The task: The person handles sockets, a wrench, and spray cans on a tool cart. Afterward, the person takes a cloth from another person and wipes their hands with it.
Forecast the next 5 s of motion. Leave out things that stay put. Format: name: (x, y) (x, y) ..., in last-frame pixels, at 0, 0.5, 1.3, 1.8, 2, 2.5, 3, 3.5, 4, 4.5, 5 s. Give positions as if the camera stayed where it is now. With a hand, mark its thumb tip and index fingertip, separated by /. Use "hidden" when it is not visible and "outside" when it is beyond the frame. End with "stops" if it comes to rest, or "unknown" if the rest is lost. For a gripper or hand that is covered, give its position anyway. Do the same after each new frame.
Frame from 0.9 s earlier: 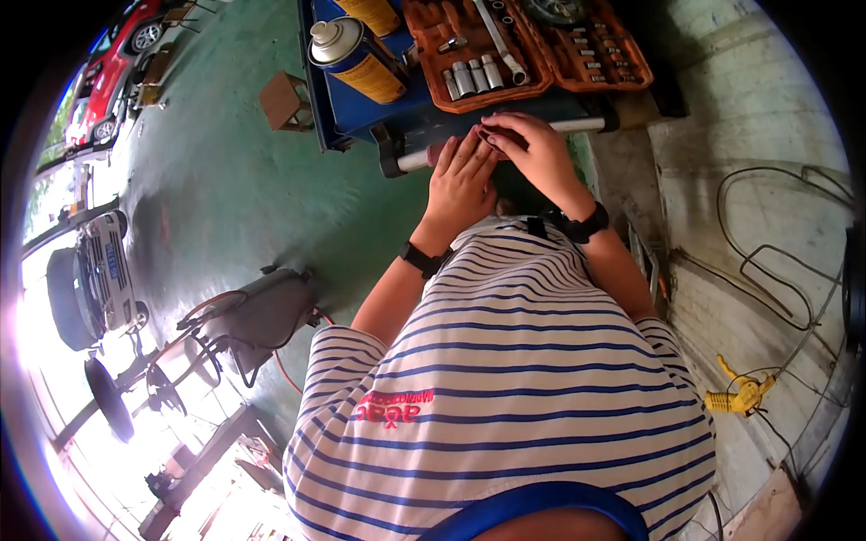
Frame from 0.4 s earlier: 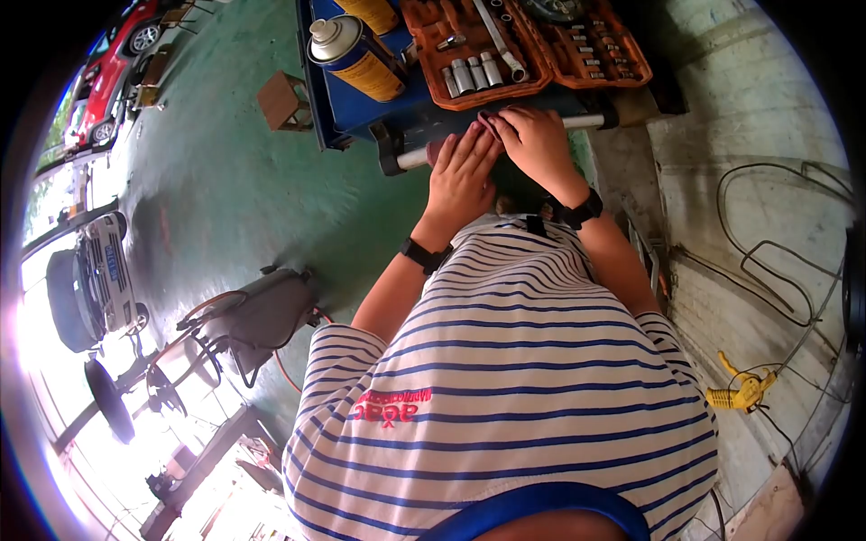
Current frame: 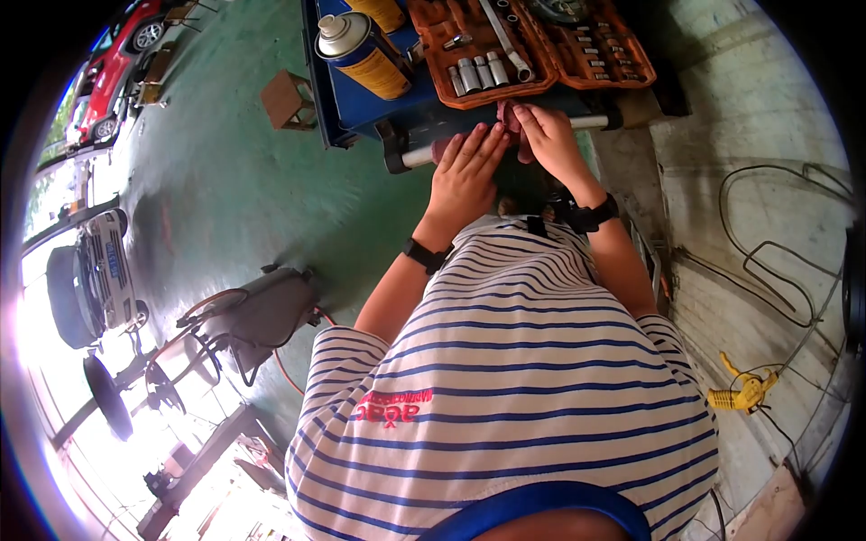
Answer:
maroon cloth: (506, 124) (488, 130) (495, 131) (504, 123) (501, 128) (498, 120) (508, 134) (487, 140) (520, 135) (542, 125) (549, 138)
left hand: (487, 177)/(503, 137) (490, 178)/(501, 139) (488, 173)/(495, 134) (484, 167)/(499, 132) (485, 169)/(498, 132) (482, 167)/(498, 127) (483, 148)/(480, 126) (464, 132)/(464, 125) (563, 182)/(570, 156) (570, 182)/(594, 159) (542, 160)/(556, 132)
right hand: (515, 108)/(514, 113) (494, 127)/(496, 118) (497, 134)/(500, 120) (504, 113)/(501, 106) (509, 125)/(500, 120) (500, 116)/(506, 111) (576, 113)/(574, 98) (587, 112)/(542, 91) (546, 106)/(516, 106) (578, 127)/(556, 121) (602, 106)/(543, 99)

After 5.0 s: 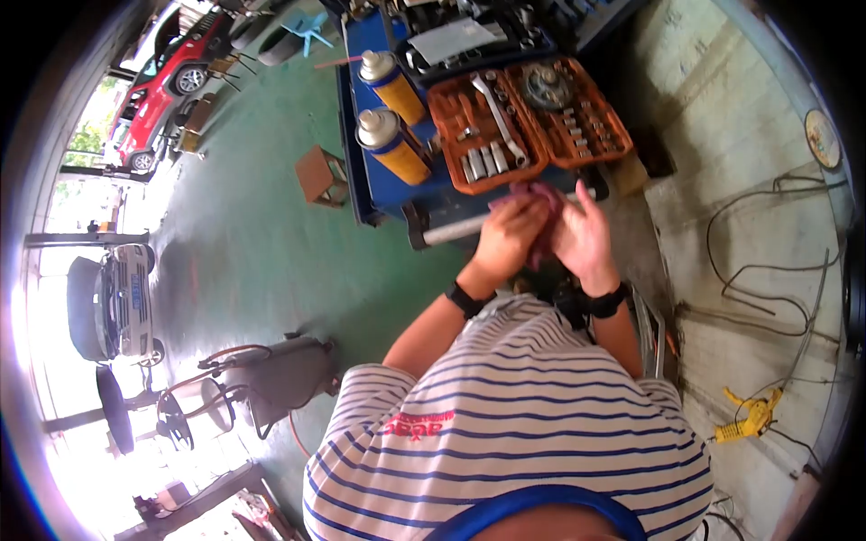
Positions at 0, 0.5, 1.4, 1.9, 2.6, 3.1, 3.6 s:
maroon cloth: (541, 214) (529, 215) (547, 205) (556, 200) (530, 218) (520, 212) (515, 220)
left hand: (537, 233)/(547, 208) (516, 220)/(524, 201) (515, 226)/(521, 216) (520, 220)/(532, 204) (515, 210)/(515, 199) (519, 210)/(510, 194) (508, 205)/(507, 193)
right hand: (582, 180)/(534, 181) (642, 182)/(588, 155) (512, 200)/(499, 173) (542, 227)/(538, 209) (551, 229)/(536, 208) (539, 223)/(523, 213) (538, 224)/(518, 209)

